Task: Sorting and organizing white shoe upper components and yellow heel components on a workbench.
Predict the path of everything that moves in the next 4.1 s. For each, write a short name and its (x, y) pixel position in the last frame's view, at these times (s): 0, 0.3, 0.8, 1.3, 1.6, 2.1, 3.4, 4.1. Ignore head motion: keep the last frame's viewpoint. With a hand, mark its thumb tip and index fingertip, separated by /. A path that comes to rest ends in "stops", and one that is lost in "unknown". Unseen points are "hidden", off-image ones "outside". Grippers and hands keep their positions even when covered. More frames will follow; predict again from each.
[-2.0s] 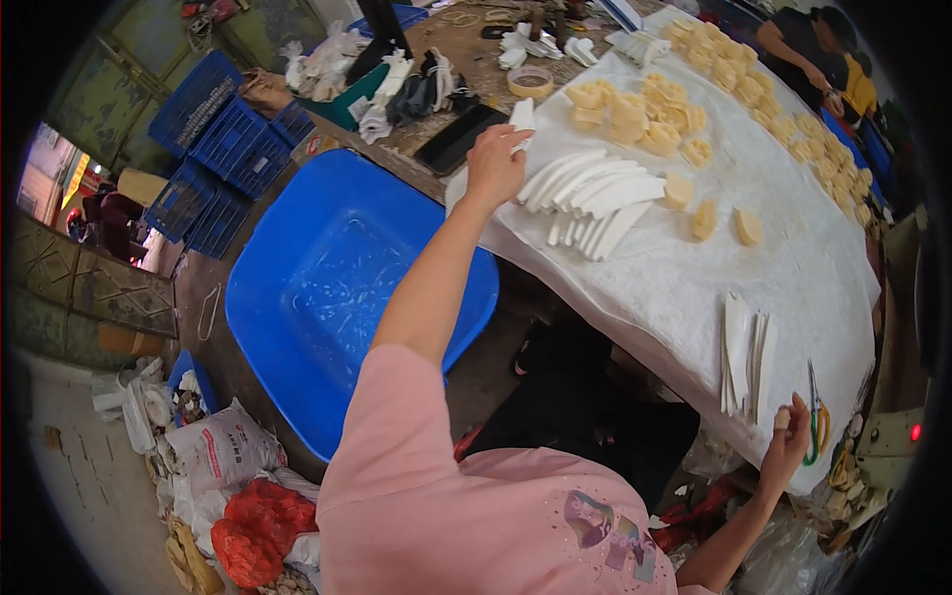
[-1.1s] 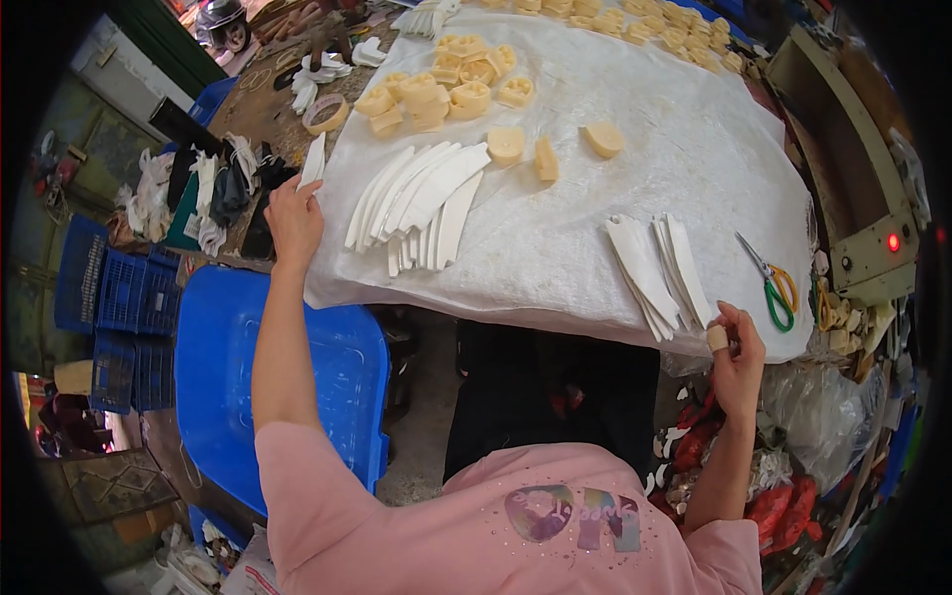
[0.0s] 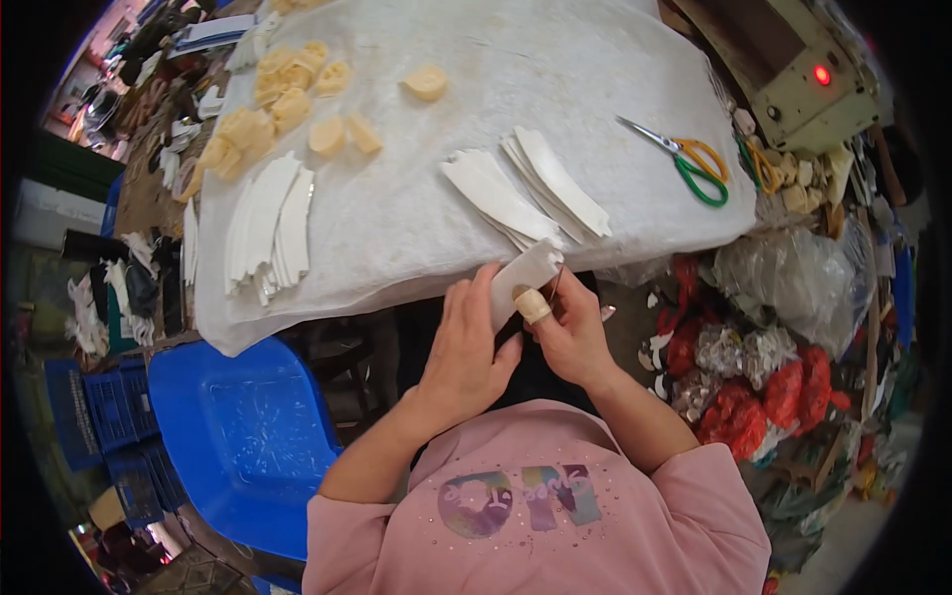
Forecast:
curved white shoe upper piece: (516, 280) (490, 314) (507, 311) (389, 271) (544, 351) (532, 335) (485, 348) (481, 343)
awl with wooden handle: (556, 283) (530, 273) (552, 316) (568, 349) hidden hidden hidden hidden
translucent backing film: hidden hidden (491, 300) (444, 311) (419, 286) (403, 333) hidden hidden
left hand: (488, 312)/(486, 257) (493, 306)/(507, 302) (514, 314)/(523, 309) (393, 263)/(398, 236) (512, 348)/(529, 332) (391, 336)/(388, 309) (481, 325)/(502, 307) (478, 317)/(494, 292)
right hand: (517, 297)/(524, 284) (545, 313)/(536, 268) (526, 332)/(511, 303) (594, 357)/(561, 319) (575, 327)/(552, 275) (585, 353)/(569, 325) (515, 344)/(494, 322) (502, 336)/(501, 315)

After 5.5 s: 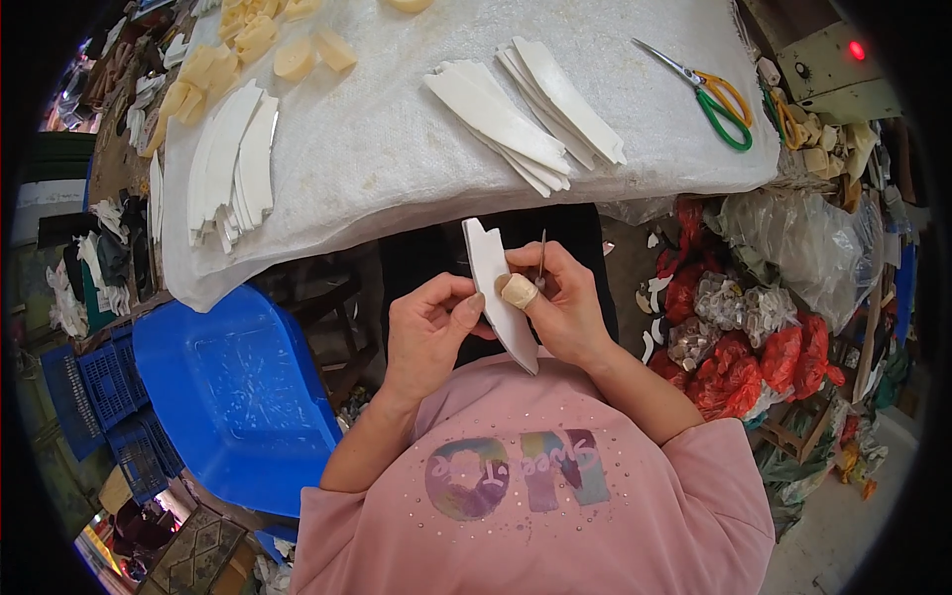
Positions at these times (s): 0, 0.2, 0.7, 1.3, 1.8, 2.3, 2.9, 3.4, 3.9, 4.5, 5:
curved white shoe upper piece: (498, 295) (494, 291) (498, 305) (499, 307) (501, 309) (499, 315) (494, 309) (498, 284) (515, 120) (505, 124) (505, 124)
curved white shoe upper piece: hidden hidden hidden hidden hidden hidden hidden hidden (247, 149) (227, 137) (324, 174)
awl with wooden handle: (541, 265) hidden hidden hidden (510, 286) (505, 294) (510, 265) hidden hidden (644, 103) (603, 143)
thin white shoe upper layer: hidden hidden hidden hidden hidden hidden hidden hidden (574, 21) (568, 97) (568, 97)
left hand: (478, 296)/(489, 288) (479, 295)/(484, 293) (493, 305)/(496, 307) (491, 307)/(493, 308) (494, 310)/(496, 312) (491, 310)/(493, 312) (480, 308)/(480, 313) (494, 277)/(485, 263) (491, 134)/(519, 126) (251, 140)/(226, 116) (341, 170)/(342, 135)
right hand: (505, 280)/(505, 260) (503, 310)/(499, 264) (507, 324)/(481, 302) (510, 313)/(497, 286) (508, 320)/(496, 313) (507, 320)/(493, 320) (511, 306)/(492, 307) (507, 297)/(501, 252) (585, 62)/(589, 45) (616, 105)/(621, 75) (581, 223)/(546, 179)

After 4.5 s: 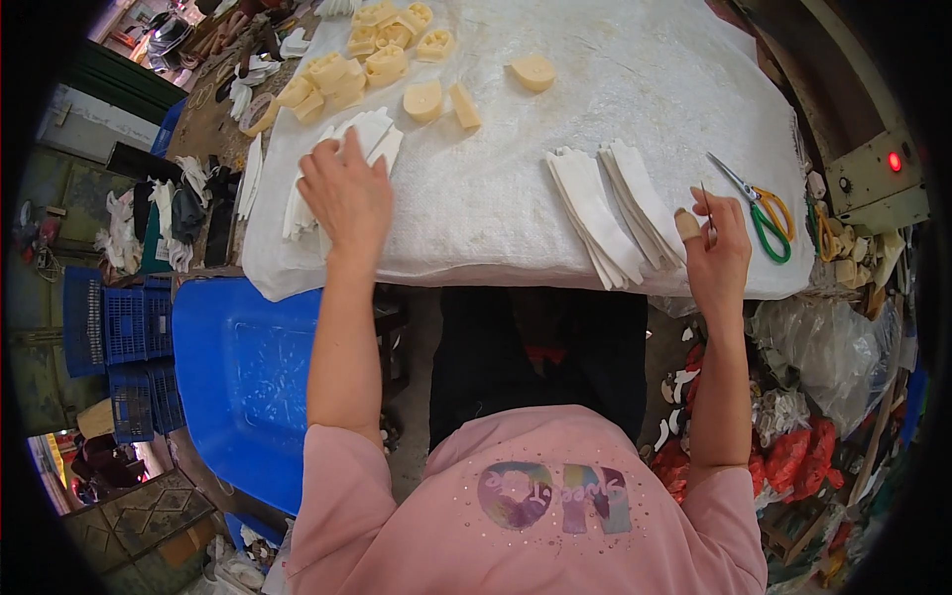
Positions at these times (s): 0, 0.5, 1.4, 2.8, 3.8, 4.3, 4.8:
curved white shoe upper piece: (361, 156) (475, 230) (579, 335) (541, 325) (491, 302) (611, 395) (570, 320)
awl with wooden handle: (708, 217) (671, 249) (586, 314) hidden hidden (622, 368) (639, 352)
translucent backing film: hidden hidden hidden (568, 297) (609, 341) (664, 307) hidden
left hand: (369, 163)/(351, 132) (465, 223)/(470, 192) (561, 308)/(588, 307) (535, 321)/(539, 285) (456, 270)/(485, 247) (597, 401)/(595, 398) (558, 322)/(570, 304)
right hand: (686, 216)/(695, 190) (643, 312)/(628, 273) (602, 346)/(586, 313) (580, 362)/(576, 330) (645, 361)/(635, 350) (660, 317)/(655, 315) (675, 329)/(659, 327)

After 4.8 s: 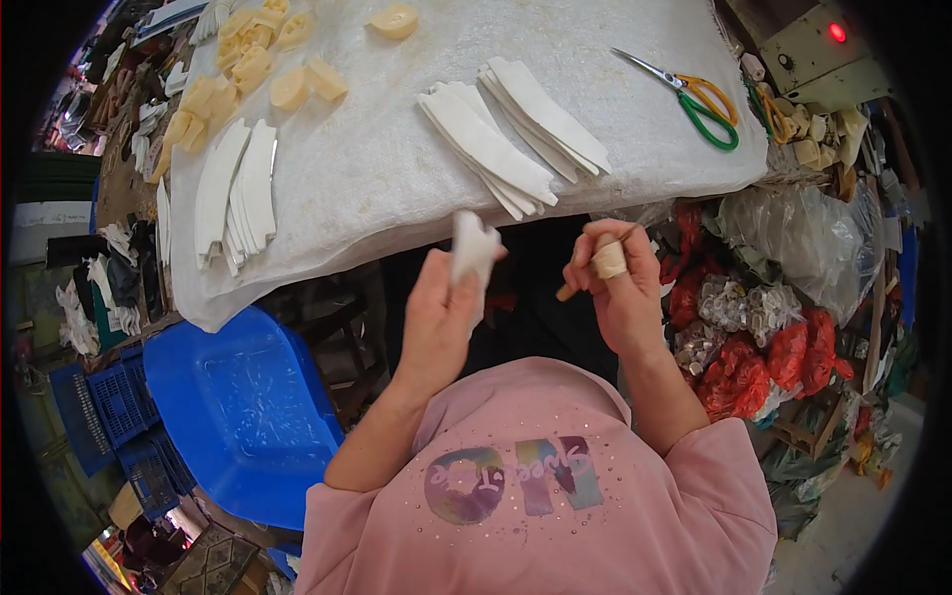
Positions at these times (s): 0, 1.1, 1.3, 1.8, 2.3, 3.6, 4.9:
curved white shoe upper piece: (472, 268) (496, 290) (500, 290) (498, 289) (502, 291) (471, 140) (486, 145)
curved white shoe upper piece: hidden hidden hidden hidden hidden (240, 195) (467, 284)
awl with wooden handle: (574, 284) (540, 284) (541, 280) (541, 278) (545, 282) hidden (492, 258)
thin white shoe upper layer: hidden hidden hidden hidden hidden (573, 69) (558, 117)
left hand: (471, 272)/(486, 248) (496, 295)/(490, 297) (494, 288)/(492, 289) (485, 288)/(485, 290) (492, 291)/(490, 292) (472, 175)/(485, 161) (473, 278)/(480, 259)
right hand: (610, 248)/(592, 250) (505, 310)/(498, 296) (509, 303)/(495, 290) (509, 295)/(501, 292) (511, 297)/(504, 299) (592, 98)/(601, 91) (528, 291)/(505, 262)

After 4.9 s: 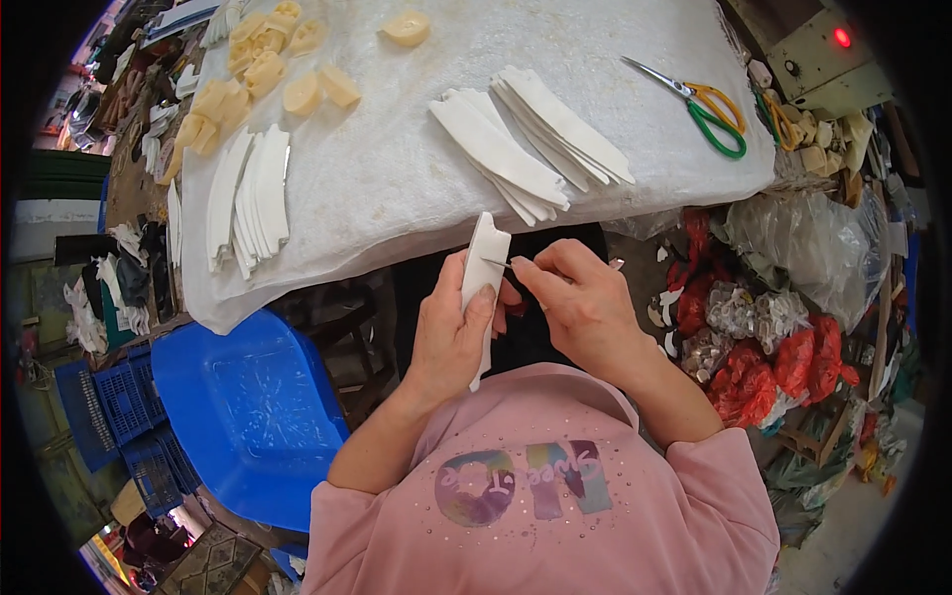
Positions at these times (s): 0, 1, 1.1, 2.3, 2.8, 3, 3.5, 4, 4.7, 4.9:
curved white shoe upper piece: (480, 290) (465, 294) (464, 292) (453, 278) (489, 306) (469, 292) (571, 347) (580, 350) (499, 280) (493, 278)
awl with wooden handle: (506, 265) hidden hidden hidden hidden hidden hidden (598, 308) (548, 307) (548, 309)
translucent backing film: hidden (526, 299) (528, 299) (493, 274) (503, 347) (507, 378) (557, 259) hidden hidden hidden
left hand: (487, 285)/(494, 266) (486, 323)/(496, 309) (487, 320)/(494, 308) (460, 273)/(474, 236) (483, 299)/(512, 262) (445, 260)/(487, 245) (561, 353)/(558, 347) (571, 356)/(564, 363) (486, 280)/(501, 248) (499, 291)/(490, 264)
right hand: (540, 298)/(519, 269) (536, 342)/(536, 306) (530, 344)/(531, 307) (510, 313)/(504, 264) (527, 308)/(499, 278) (547, 374)/(499, 352) (600, 297)/(603, 253) (644, 273)/(632, 273) (505, 318)/(514, 285) (506, 319)/(515, 286)

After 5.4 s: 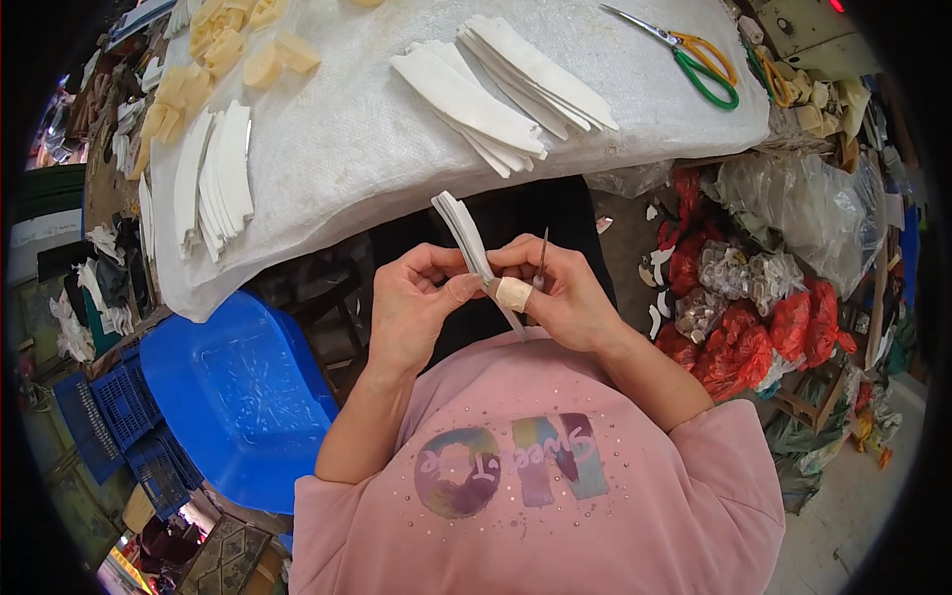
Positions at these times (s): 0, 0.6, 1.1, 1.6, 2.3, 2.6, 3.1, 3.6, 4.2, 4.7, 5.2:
curved white shoe upper piece: (476, 257) (486, 268) (491, 270) (496, 269) (502, 276) stops
awl with wooden handle: (540, 271) (541, 282) (542, 291) hidden hidden hidden hidden (547, 270) hidden hidden hidden
left hand: (481, 278)/(473, 260) (480, 276)/(475, 267) (480, 285)/(478, 274) (482, 285)/(483, 279) (489, 290)/(489, 286) stops
right hand: (496, 292)/(485, 266) (510, 288)/(494, 274) (511, 300)/(502, 277) (514, 294)/(503, 283) (513, 289)/(508, 288) (518, 292)/(509, 290) (520, 292)/(507, 289) (512, 298)/(509, 295) (520, 293)/(511, 291) stops

